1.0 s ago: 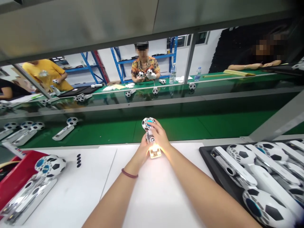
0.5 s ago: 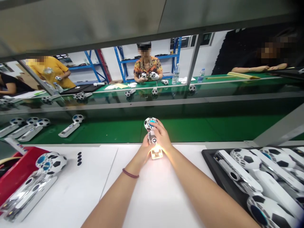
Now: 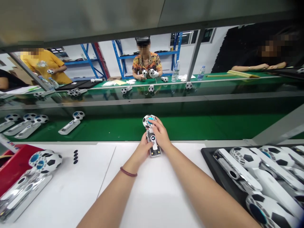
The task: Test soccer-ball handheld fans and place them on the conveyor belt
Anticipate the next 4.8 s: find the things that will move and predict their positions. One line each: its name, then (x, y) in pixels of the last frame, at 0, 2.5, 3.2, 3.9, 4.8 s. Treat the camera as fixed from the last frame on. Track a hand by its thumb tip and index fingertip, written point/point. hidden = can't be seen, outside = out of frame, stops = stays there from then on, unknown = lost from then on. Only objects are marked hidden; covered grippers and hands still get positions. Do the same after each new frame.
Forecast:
soccer-ball handheld fan: (152, 136) (198, 93) (167, 119) (214, 119) (214, 119)
soccer-ball handheld fan: (71, 123) (71, 123) (71, 123) (109, 121) (169, 143)
left hand: (157, 141)/(152, 130) (148, 136)/(152, 136) (151, 136)/(154, 137) (107, 122)/(106, 123) (164, 148)/(156, 140)
right hand: (152, 125)/(148, 121) (193, 88)/(183, 89) (158, 120)/(161, 127) (151, 126)/(150, 132) (161, 116)/(160, 116)

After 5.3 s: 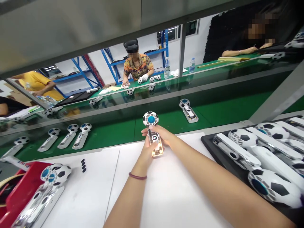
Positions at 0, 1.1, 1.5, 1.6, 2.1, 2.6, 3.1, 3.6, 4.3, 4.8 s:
soccer-ball handheld fan: (153, 134) (155, 133) (155, 134) (155, 135) (155, 134) (155, 134) (163, 119) (183, 82) (183, 106) (183, 106)
soccer-ball handheld fan: (82, 136) (82, 136) (82, 136) (82, 136) (82, 136) (82, 136) (82, 136) (82, 136) (117, 122) (141, 105)
soccer-ball handheld fan: (68, 136) (68, 136) (68, 136) (68, 136) (68, 136) (68, 136) (68, 136) (68, 136) (106, 125) (127, 107)
left hand: (160, 139)/(154, 131) (160, 139)/(154, 132) (162, 143)/(156, 134) (162, 142)/(156, 134) (162, 141)/(157, 134) (162, 142)/(156, 134) (150, 134)/(156, 134) (150, 134)/(151, 132) (120, 130)/(110, 130) (144, 120)/(135, 120)

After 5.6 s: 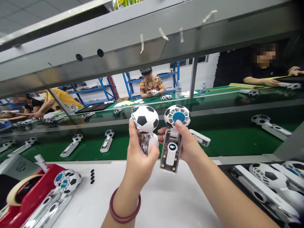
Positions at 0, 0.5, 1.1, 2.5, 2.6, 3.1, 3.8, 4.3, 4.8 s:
soccer-ball handheld fan: (173, 137) (177, 137) (162, 145) (166, 143) (165, 143) stops
soccer-ball handheld fan: (146, 132) (142, 130) (148, 150) (154, 151) stops
left hand: (155, 143)/(130, 119) (149, 139)/(127, 119) (153, 149)/(147, 143) (157, 155)/(150, 145) (157, 156)/(151, 145) (157, 156)/(151, 144) (156, 157)/(151, 145) stops
right hand: (175, 119)/(163, 128) (174, 121)/(168, 125) (157, 152)/(158, 142) (162, 147)/(163, 142) (162, 147)/(163, 141) (162, 147)/(163, 141) (162, 150)/(162, 141) stops

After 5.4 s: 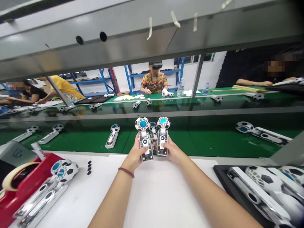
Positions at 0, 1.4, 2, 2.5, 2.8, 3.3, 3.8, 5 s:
soccer-ball handheld fan: (163, 136) (182, 122) (215, 141) stops
soccer-ball handheld fan: (144, 138) (115, 137) (151, 133) stops
soccer-ball handheld fan: (153, 131) (153, 131) (174, 131) (178, 120) (171, 136) (157, 147) (156, 148) (155, 149)
soccer-ball handheld fan: (113, 136) (113, 136) (130, 136) (138, 131) (142, 149) stops
left hand: (150, 146)/(142, 132) (127, 139)/(112, 123) (132, 136)/(128, 135) (143, 132)/(140, 132) (133, 130)/(142, 136) (142, 150)/(138, 144) (144, 155)/(140, 147) (145, 157)/(142, 148)
right hand: (160, 144)/(161, 135) (168, 124)/(170, 118) (172, 137)/(180, 128) (175, 120)/(174, 122) (174, 116)/(165, 126) (154, 150)/(156, 142) (154, 153)/(157, 145) (152, 156)/(155, 145)

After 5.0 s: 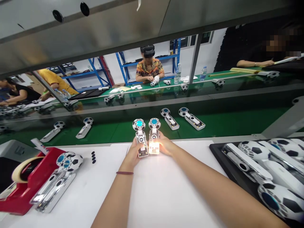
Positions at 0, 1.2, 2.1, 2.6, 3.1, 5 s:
soccer-ball handheld fan: (154, 136) (154, 136) (153, 126) (169, 114) (192, 95) (200, 112)
soccer-ball handheld fan: (141, 137) (142, 138) (134, 129) (135, 124) (136, 117) (144, 118)
left hand: (145, 143)/(142, 136) (146, 146)/(143, 135) (140, 137)/(134, 127) unknown
right hand: (152, 141)/(154, 132) (152, 143)/(153, 131) (153, 132)/(154, 122) unknown

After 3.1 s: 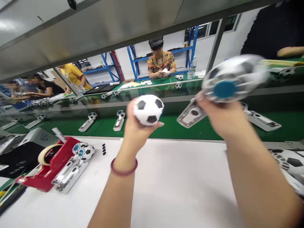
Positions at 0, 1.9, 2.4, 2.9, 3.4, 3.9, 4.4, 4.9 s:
soccer-ball handheld fan: (221, 89) (234, 110) stops
soccer-ball handheld fan: (147, 113) (159, 114) stops
soccer-ball handheld fan: (119, 120) hidden (138, 118) (175, 128) (175, 135) (172, 138) (171, 138) (174, 137)
left hand: (158, 123)/(140, 101) (136, 110)/(136, 98) (140, 123)/(139, 120) (173, 141)/(176, 133) (176, 139)/(169, 129) (178, 144)/(171, 130) stops
right hand: (189, 101)/(192, 101) (168, 137)/(163, 133) (169, 132)/(166, 128) (174, 125)/(179, 114) (176, 127)/(171, 121) (173, 130)/(169, 124) (173, 131)/(169, 122) (175, 126)/(181, 115)

